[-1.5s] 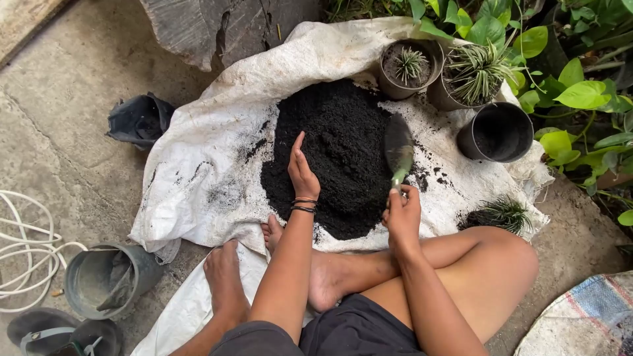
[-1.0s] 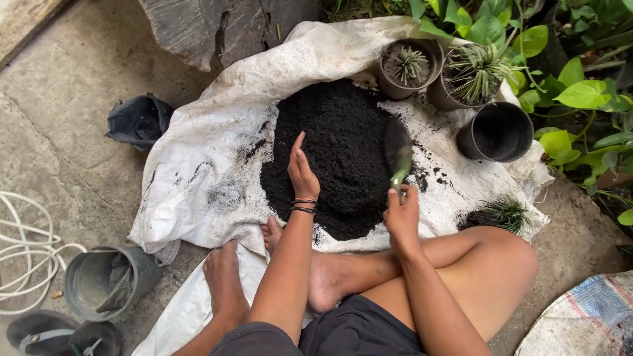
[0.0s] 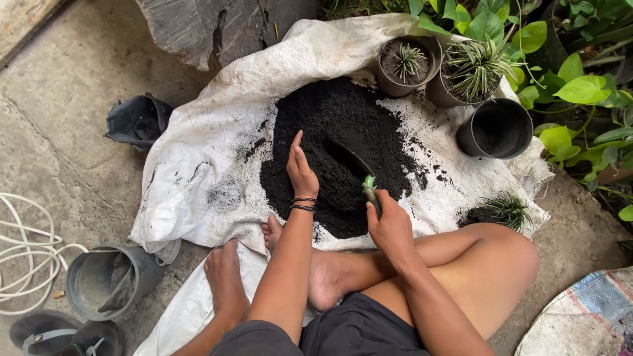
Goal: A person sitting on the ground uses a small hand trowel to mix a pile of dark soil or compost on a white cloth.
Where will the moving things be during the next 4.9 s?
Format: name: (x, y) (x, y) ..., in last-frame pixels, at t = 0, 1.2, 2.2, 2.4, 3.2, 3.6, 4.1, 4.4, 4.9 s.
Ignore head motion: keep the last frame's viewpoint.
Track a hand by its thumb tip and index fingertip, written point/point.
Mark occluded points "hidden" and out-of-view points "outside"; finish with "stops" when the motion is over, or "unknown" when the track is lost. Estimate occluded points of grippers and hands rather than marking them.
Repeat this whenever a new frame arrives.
small hand trowel with green handle: (364, 173) (372, 159) (378, 154) (387, 152) (386, 157) (379, 161) (369, 168) (404, 157) (393, 160)
left hand: (296, 145)/(299, 129) (295, 146)/(300, 129) (295, 145)/(300, 130) (297, 145)/(302, 130) (301, 147)/(303, 132) (324, 138)/(328, 121) (326, 140)/(320, 130) (294, 137)/(299, 126) (306, 138)/(316, 125)
right hand: (369, 206)/(371, 197) (375, 200)/(377, 189) (385, 183)/(385, 173) (397, 186)/(398, 173) (391, 187)/(390, 180) (379, 196)/(378, 185) (367, 195)/(365, 191) (396, 191)/(404, 181) (392, 196)/(395, 186)

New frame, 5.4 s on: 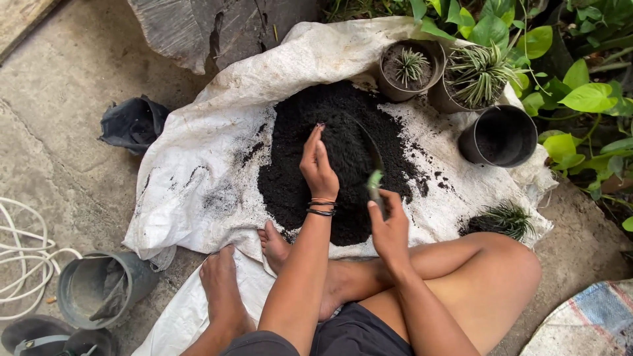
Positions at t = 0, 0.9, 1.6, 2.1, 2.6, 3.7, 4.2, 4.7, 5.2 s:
small hand trowel with green handle: (377, 166) (378, 160) (390, 151) (375, 176) (373, 168) (363, 184) (396, 167) (382, 165) (373, 166)
left hand: (319, 140)/(323, 125) (311, 126)/(324, 114) (291, 126)/(306, 111) (326, 133)/(333, 119) (329, 147)/(322, 136) (328, 140)/(327, 123) (307, 144)/(301, 132) (307, 145)/(301, 131) (330, 139)/(320, 128)
right hand: (373, 204)/(375, 192) (372, 195)/(375, 187) (385, 191)/(390, 178) (369, 195)/(372, 186) (367, 200)/(367, 196) (356, 202)/(359, 194) (383, 201)/(388, 195) (374, 202)/(380, 187) (366, 196)/(365, 191)

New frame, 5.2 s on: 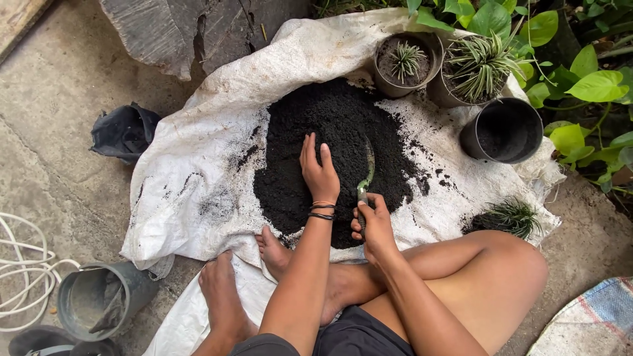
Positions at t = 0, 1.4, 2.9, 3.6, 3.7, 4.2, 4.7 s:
small hand trowel with green handle: (369, 170) (380, 169) (371, 134) (375, 141) (377, 143) (374, 158) (398, 144)
left hand: (322, 144)/(313, 133) (307, 143)/(295, 131) (288, 123)/(310, 117) (307, 133)/(315, 121) (297, 139)/(318, 136) (318, 137)/(311, 129) (287, 146)/(285, 136)
right hand: (362, 201)/(361, 196) (371, 203)/(374, 196) (400, 162)/(393, 146) (391, 172)/(388, 164) (397, 178)/(399, 168) (373, 189)/(373, 187) (400, 182)/(404, 173)

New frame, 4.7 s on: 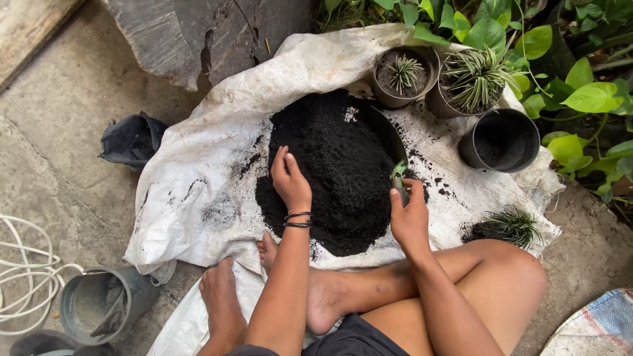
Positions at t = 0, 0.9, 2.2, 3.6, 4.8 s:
small hand trowel with green handle: (396, 154) (387, 167) (355, 165) (323, 191) (304, 190)
left hand: (287, 156)/(286, 146) (305, 154)/(294, 145) (280, 161)/(290, 151) (262, 161)/(285, 136) (242, 168)/(263, 134)
right hand: (398, 191)/(402, 182) (384, 195)/(387, 191) (373, 189)/(374, 182) (355, 200)/(352, 187) (346, 204)/(336, 191)

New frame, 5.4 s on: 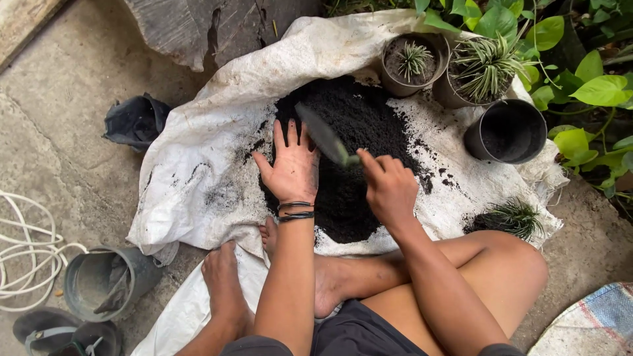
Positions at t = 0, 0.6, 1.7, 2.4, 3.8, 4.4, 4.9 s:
small hand trowel with green handle: (330, 142) (359, 190) (369, 166) (355, 146) (304, 214) (299, 207) (291, 207)
left hand: (254, 154)/(276, 124) (252, 133)/(264, 122) (280, 118)/(311, 98) (302, 119)/(315, 109) (257, 205)/(252, 193) (259, 208)/(256, 207) (259, 201)/(256, 203)
right hand: (368, 167)/(360, 152) (389, 193)/(388, 186) (377, 202)/(382, 193) (370, 179)/(374, 171) (330, 228)/(329, 218) (323, 222)/(325, 215) (321, 225)/(321, 217)

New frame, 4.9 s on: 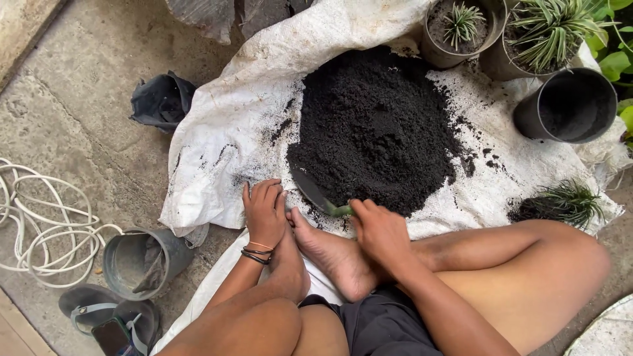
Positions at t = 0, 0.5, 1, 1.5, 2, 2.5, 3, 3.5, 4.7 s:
small hand trowel with green handle: (320, 199) (366, 165) (345, 172) (345, 200) (382, 158) (353, 203) (350, 226) (354, 216) (358, 217)
left hand: (287, 191)/(283, 193) (285, 191)/(281, 192) (284, 191)/(281, 195) (284, 191)/(281, 194) (282, 190)/(280, 194) (312, 224)/(303, 224) (297, 196)/(300, 181) (284, 215)/(280, 208) (282, 235)/(281, 239)
right hand: (353, 219)/(353, 209) (392, 192)/(393, 183) (371, 191)/(376, 184) (384, 210)/(385, 207) (417, 181)/(415, 176) (388, 222)/(383, 218) (381, 226)/(386, 224) (389, 217)/(393, 218) (391, 217)/(396, 213)

